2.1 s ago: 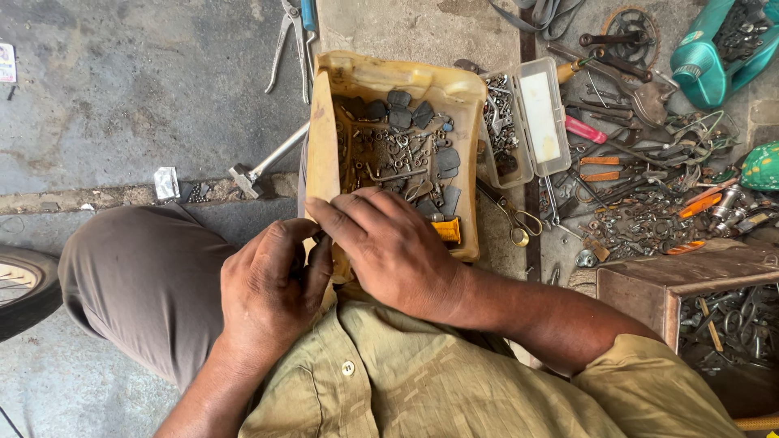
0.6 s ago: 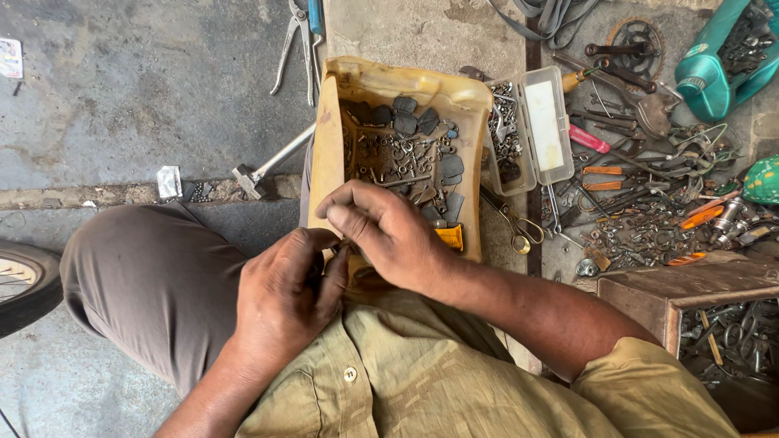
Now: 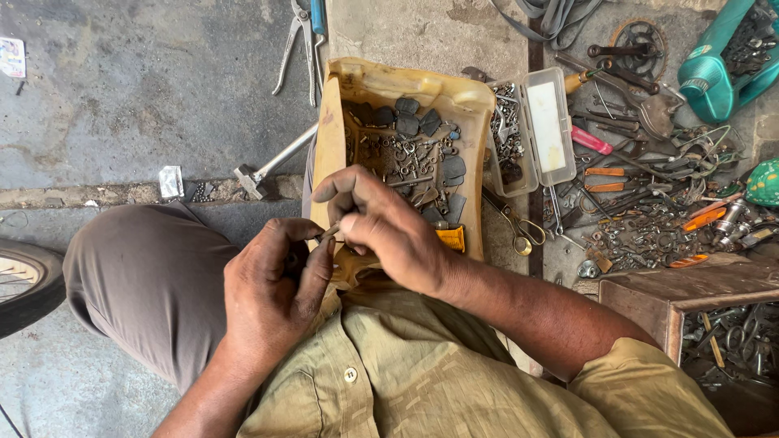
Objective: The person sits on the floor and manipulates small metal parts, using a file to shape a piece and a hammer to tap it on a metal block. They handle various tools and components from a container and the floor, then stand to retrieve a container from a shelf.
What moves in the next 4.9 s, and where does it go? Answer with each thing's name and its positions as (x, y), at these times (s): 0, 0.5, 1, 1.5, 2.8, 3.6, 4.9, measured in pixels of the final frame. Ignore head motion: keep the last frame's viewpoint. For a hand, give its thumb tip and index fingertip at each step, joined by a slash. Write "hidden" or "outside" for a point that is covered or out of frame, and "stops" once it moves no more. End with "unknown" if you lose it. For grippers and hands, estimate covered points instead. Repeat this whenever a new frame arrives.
small metal valve pin: (329, 234) (331, 235) (329, 222) (334, 222) (341, 221) (250, 186) (268, 193)
bunch of small dark metal valve stems: hidden hidden hidden (282, 243) (307, 246) (279, 251) (272, 237)
left hand: (326, 247)/(312, 235) (333, 245)/(318, 231) (329, 235)/(311, 221) (332, 241)/(318, 223) (350, 239)/(330, 221) (234, 185)/(262, 191) (264, 203)/(277, 206)
right hand: (340, 214)/(320, 205) (337, 202)/(317, 209) (341, 187)/(327, 194) (342, 218)/(344, 207) (346, 208)/(358, 222) (306, 259)/(316, 231) (462, 196)/(472, 181)

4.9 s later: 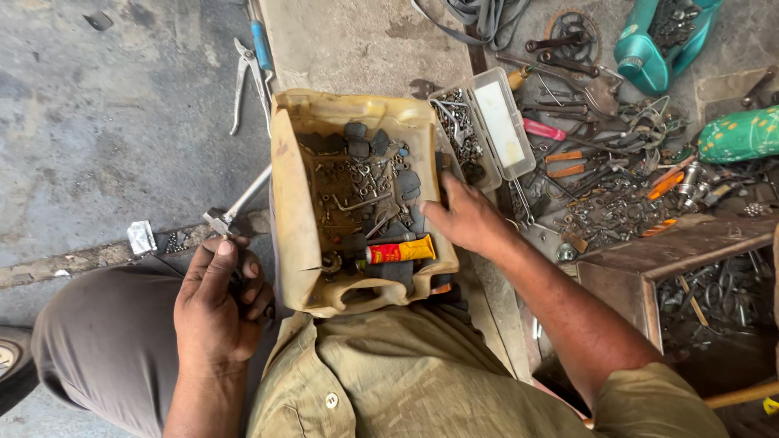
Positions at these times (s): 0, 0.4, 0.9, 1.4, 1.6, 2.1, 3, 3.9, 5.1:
yellow cut-open plastic parts container: (362, 201) (387, 62) (374, 42) (366, 63) stops
small metal valve pin: (226, 237) (214, 246) (251, 262) (293, 250) (309, 246) (344, 235) (325, 216) stops
bunch of small dark metal valve stems: (237, 280) (227, 291) hidden hidden hidden hidden (299, 236) (292, 236) (299, 236)
brass-handled scissors: (485, 218) (485, 218) (485, 218) (485, 218) (485, 218) (473, 207) (424, 212) (387, 223) (387, 222)
left hand: (223, 248)/(238, 249) (211, 253)/(225, 255) (251, 266)/(263, 270) (299, 237)/(301, 243) (317, 231)/(314, 231) (337, 243)/(333, 237) (327, 225)/(322, 228) (319, 224)/(315, 227) (329, 227)/(321, 233)
right hand: (424, 205)/(433, 188) (464, 56)/(477, 48) (408, 29)/(422, 29) (433, 212)/(432, 207) (432, 205)/(429, 201) (474, 216)/(477, 203) (416, 219)/(408, 207) (372, 231)/(367, 210) (372, 230)/(371, 212)

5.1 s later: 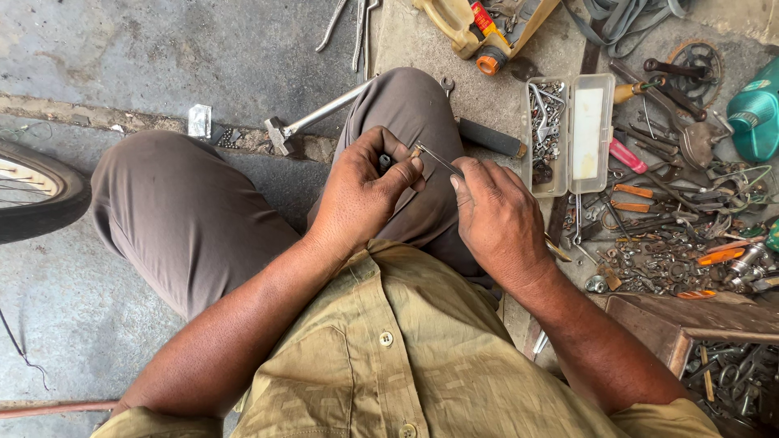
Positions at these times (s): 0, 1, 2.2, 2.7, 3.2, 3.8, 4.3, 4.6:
small metal valve pin: (416, 152) (405, 144) (418, 138) (417, 136) (417, 138) (419, 148) stops
left hand: (417, 163)/(407, 167) (406, 152)/(394, 154) (411, 141)/(422, 157) (414, 142)/(425, 159) (419, 143)/(429, 164) (413, 150)/(421, 167) stops
right hand: (455, 182)/(460, 164) (452, 177)/(461, 173) (447, 173)/(447, 142) (442, 174)/(445, 150) (440, 175)/(443, 152) (436, 175)/(437, 173) (436, 173)/(444, 165) (437, 174)/(444, 159)

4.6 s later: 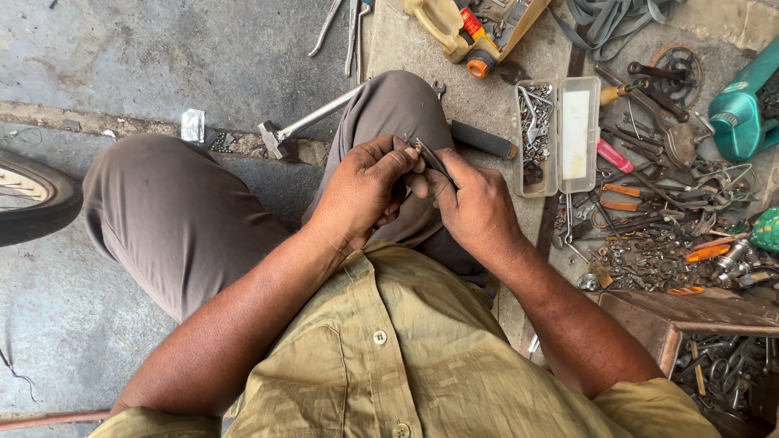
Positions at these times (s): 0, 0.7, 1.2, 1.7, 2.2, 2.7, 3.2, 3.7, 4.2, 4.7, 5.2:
small metal valve pin: (416, 148) (421, 153) (421, 165) (389, 137) (411, 145) (430, 148) (423, 170) (415, 178) (422, 185) (431, 162) (443, 133)
bunch of small dark metal valve stems: hidden hidden hidden hidden hidden (371, 164) (384, 173) (381, 188) (379, 188) (410, 175) (438, 163)
brass-handled scissors: (450, 178) (448, 180) (448, 186) (460, 165) (490, 240) (493, 237) (496, 233) stops
left hand: (409, 151)/(417, 165) (414, 158)/(420, 172) (423, 173)/(416, 186) (391, 150)/(392, 157) (409, 154)/(423, 159) (417, 163)/(406, 133) (416, 182)/(414, 169) (407, 193)/(410, 177) (413, 195)/(415, 180) (374, 122)/(390, 131) (425, 130)/(438, 145)
right hand: (430, 173)/(437, 158) (429, 172)/(437, 159) (423, 176)/(432, 180) (453, 169)/(455, 162) (473, 175)/(477, 158) (437, 155)/(439, 138) (433, 171)/(437, 165) (431, 170)/(438, 178) (436, 175)/(438, 181) (447, 156)/(414, 157) (474, 142)/(439, 152)

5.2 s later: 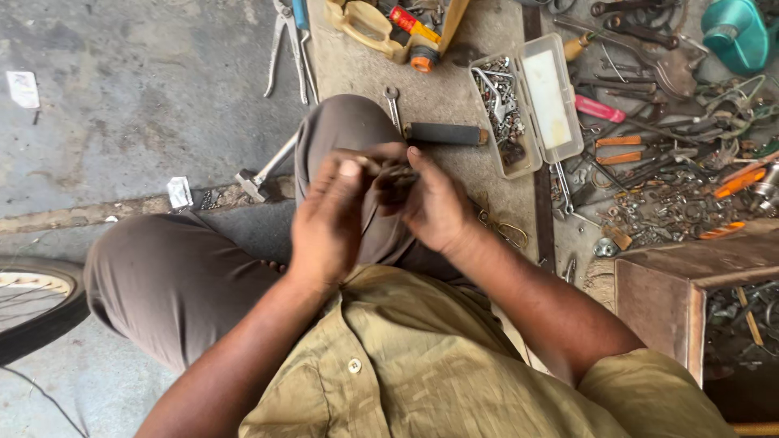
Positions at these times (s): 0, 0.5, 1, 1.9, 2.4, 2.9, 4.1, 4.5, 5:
small metal valve pin: (365, 163) (310, 197) (302, 192) (311, 197) (316, 200) hidden hidden hidden hidden
bunch of small dark metal valve stems: (396, 178) (439, 178) (467, 178) stops
left hand: (345, 166)/(364, 175) (304, 205)/(304, 192) (297, 199)/(301, 195) (309, 191)/(304, 190) (311, 206)/(312, 198) (274, 226)/(274, 222) (168, 254)/(170, 250) (217, 211)/(227, 218) (248, 191)/(251, 204)
right hand: (420, 151)/(390, 169) (477, 180)/(467, 165) (507, 190)/(505, 174) (564, 264)/(581, 252) (508, 205)/(514, 194) (514, 163)/(517, 156) (331, 235)/(319, 220) (486, 213)/(491, 193) (489, 229)/(487, 212)

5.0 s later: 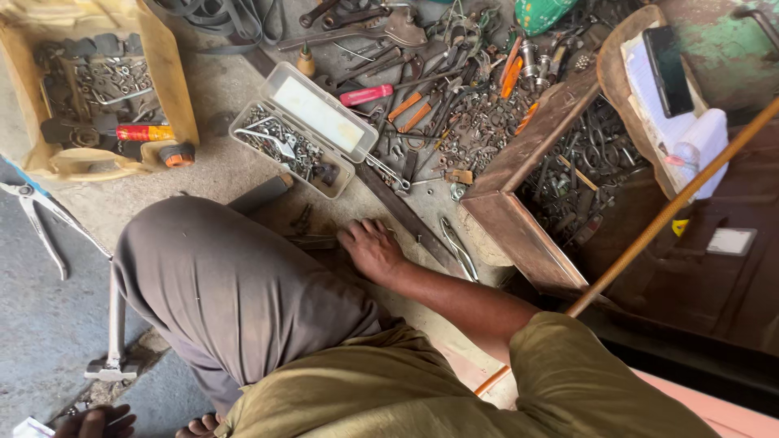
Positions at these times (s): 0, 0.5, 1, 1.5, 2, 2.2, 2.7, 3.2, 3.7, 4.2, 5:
clear plastic hinged box of small parts: (303, 130) (303, 130) (289, 146) (287, 155) stops
small purple-handled screwdriver: hidden hidden (335, 118) (297, 121) (250, 125) (86, 349) outside outside outside outside outside
left hand: (96, 385)/(116, 390) (117, 412)/(129, 410) (119, 418)/(130, 417) (119, 403)/(125, 400) outside outside outside outside outside outside outside
right hand: (352, 246)/(342, 233) (360, 139)/(366, 119) (325, 192)/(315, 170) (347, 120)/(339, 109) (278, 133)/(260, 116) (126, 330)/(81, 322) outside outside outside outside outside

